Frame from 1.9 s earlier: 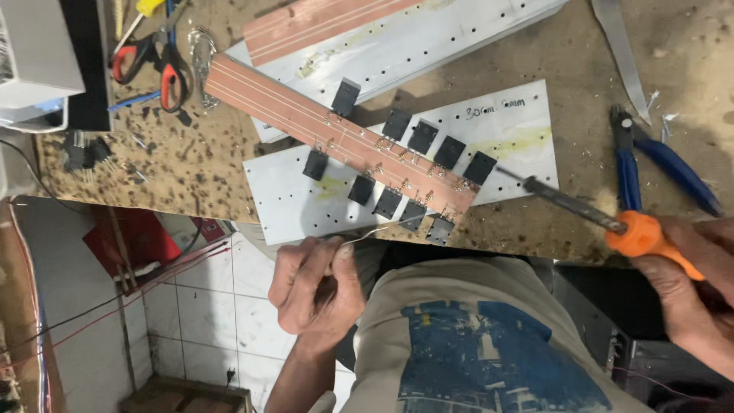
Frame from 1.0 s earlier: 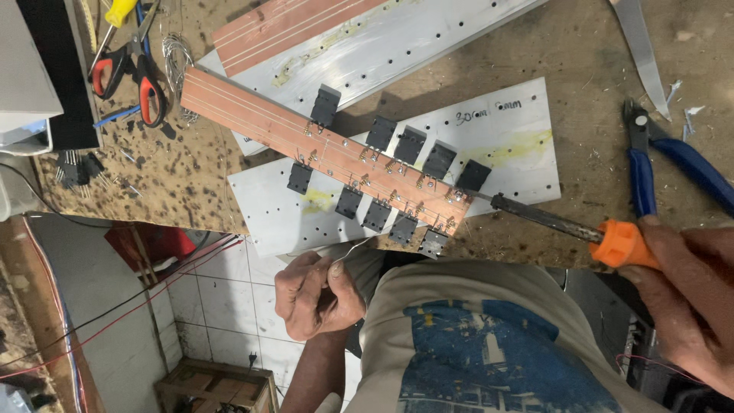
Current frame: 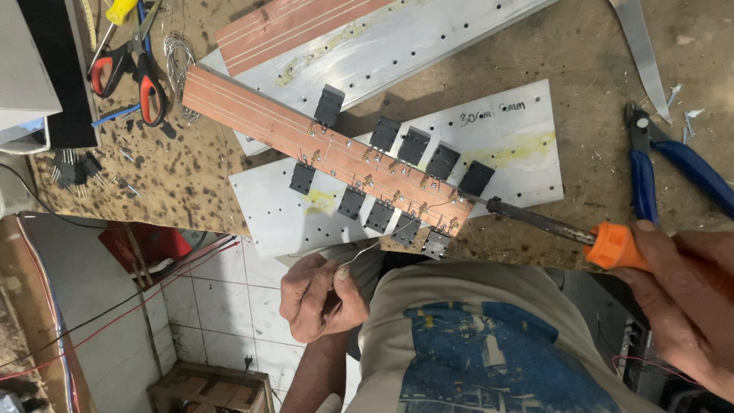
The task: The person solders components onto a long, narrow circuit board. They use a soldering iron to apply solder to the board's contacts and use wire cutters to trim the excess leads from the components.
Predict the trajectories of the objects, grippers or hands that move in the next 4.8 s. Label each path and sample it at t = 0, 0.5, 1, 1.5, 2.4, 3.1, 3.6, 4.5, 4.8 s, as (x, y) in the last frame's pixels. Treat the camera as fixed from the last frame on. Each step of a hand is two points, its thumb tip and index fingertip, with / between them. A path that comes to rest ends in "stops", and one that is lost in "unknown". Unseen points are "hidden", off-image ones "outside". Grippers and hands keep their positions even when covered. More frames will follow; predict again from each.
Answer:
orange-handled soldering iron: (608, 244) (606, 247) (606, 244) (607, 245) (624, 251) (622, 260) (611, 259) (598, 264) (594, 266)
thin silver solder wire: (360, 252) (360, 252) (363, 252) (364, 253) (404, 78) (516, 169) (513, 189) stops
left hand: (339, 265)/(333, 270) (339, 265)/(331, 270) (341, 266)/(334, 273) (342, 267)/(335, 272) (396, 112)/(391, 88) (475, 175)/(507, 168) (450, 153)/(508, 183) (471, 150)/(509, 185) (444, 134)/(486, 176)
right hand: (628, 292)/(641, 222) (634, 296)/(640, 227) (627, 296)/(636, 217) (629, 299)/(637, 224) (648, 306)/(660, 235) (648, 320)/(650, 248) (632, 296)/(648, 247) (611, 302)/(623, 247) (604, 305)/(624, 251)

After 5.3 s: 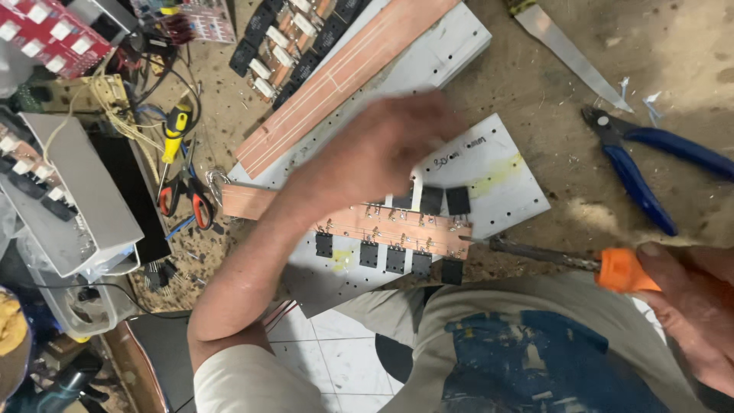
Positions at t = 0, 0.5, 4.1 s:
orange-handled soldering iron: (616, 268) (713, 218) (597, 258)
left hand: (429, 146)/(469, 146) (395, 213)/(457, 218) (474, 189)/(476, 189)
right hand: (640, 305)/(648, 246) (663, 245)/(673, 245) (630, 287)/(624, 238)

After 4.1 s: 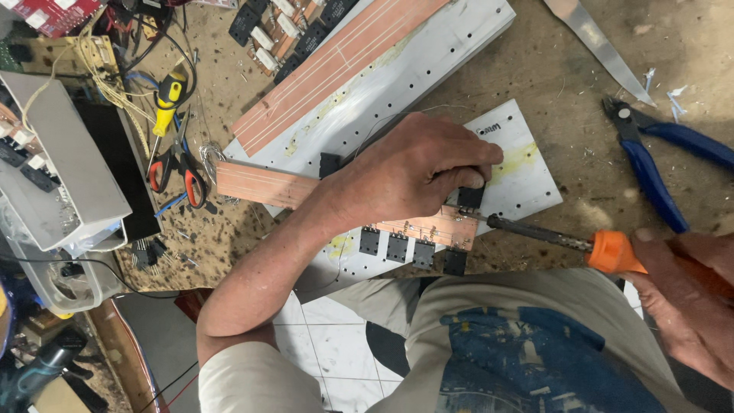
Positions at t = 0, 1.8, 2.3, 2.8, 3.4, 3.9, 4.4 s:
orange-handled soldering iron: (607, 251) hidden hidden (650, 249) (681, 213) outside hidden
thin silver solder wire: (442, 108) (438, 110) (440, 109) (435, 110) (428, 111) (388, 140) (348, 171)
left hand: (490, 171)/(492, 172) (491, 173)/(489, 178) (491, 176)/(505, 163) (487, 178)/(501, 162) (490, 184)/(498, 168) (454, 177)/(472, 153) (359, 273)/(358, 266)

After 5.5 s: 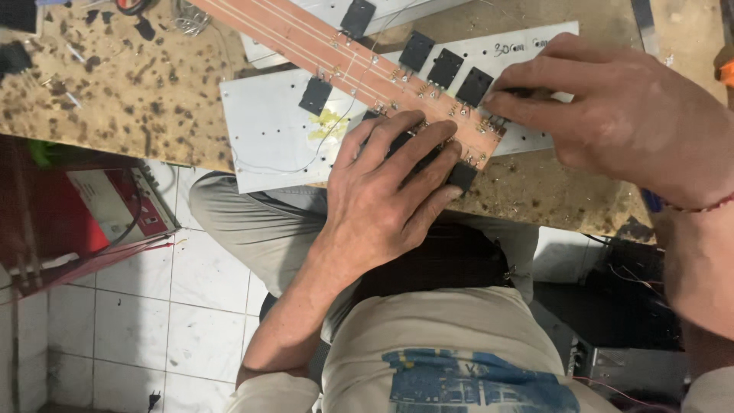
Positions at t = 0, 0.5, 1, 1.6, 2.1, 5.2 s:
orange-handled soldering iron: (726, 72) (726, 72) (726, 72) (726, 72) (726, 72) (703, 193)
thin silver solder wire: (350, 101) (350, 101) (350, 101) (350, 101) (350, 101) (442, 165)
long copper circuit board with black transistors: (350, 67) (349, 68) (349, 62) (360, 62) (366, 63) (335, 60)
left hand: (460, 183)/(454, 149) (460, 178)/(455, 145) (463, 174)/(455, 147) (469, 167)/(464, 146) (471, 161)/(467, 144) (419, 161)/(419, 164)
right hand: (559, 115)/(497, 102) (545, 94)/(498, 102) (550, 116)/(491, 104) (537, 90)/(501, 94) (540, 113)/(502, 99) (729, 219)/(693, 187)

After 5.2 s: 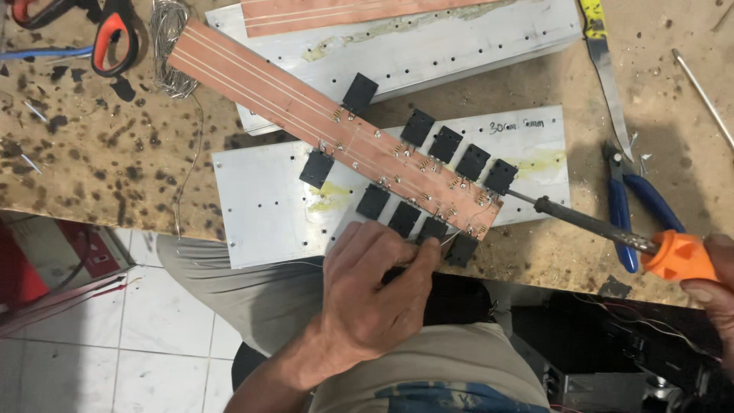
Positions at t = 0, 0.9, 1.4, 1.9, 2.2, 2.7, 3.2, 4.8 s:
orange-handled soldering iron: (671, 254) (664, 256) (670, 259) (664, 260) (666, 263) (655, 264) stops
right hand: (694, 278)/(657, 243) (690, 284)/(685, 294) (706, 295)/(705, 256) (702, 308)/(722, 257) (698, 279)/(690, 280) (704, 260)/(690, 292) (699, 258)/(705, 323) (703, 260)/(706, 325)

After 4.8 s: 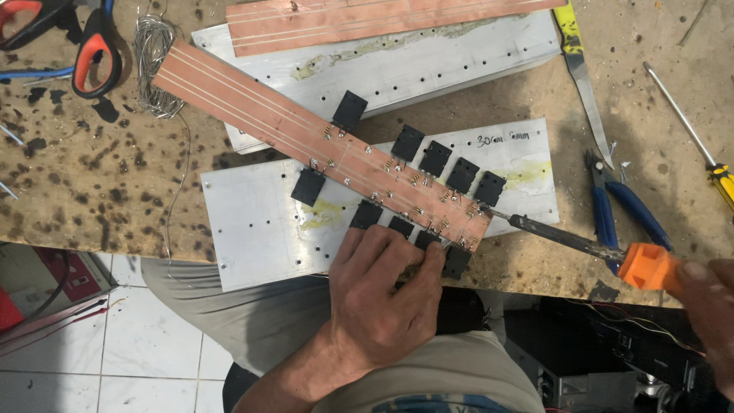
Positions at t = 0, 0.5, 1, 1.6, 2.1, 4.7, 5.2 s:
orange-handled soldering iron: (641, 264) (644, 264) (639, 264) (635, 269) (639, 266) (693, 231) hidden
left hand: (436, 255)/(441, 250) (433, 255)/(439, 251) (432, 255)/(441, 251) (433, 256)/(435, 252) (434, 259)/(437, 257) (363, 277)/(361, 285) (148, 149)/(134, 119)
right hand: (685, 257)/(692, 320) (693, 265)/(692, 292) (678, 257)/(669, 308) (681, 260)/(678, 312) (684, 257)/(673, 307) (685, 272)/(682, 275) unknown

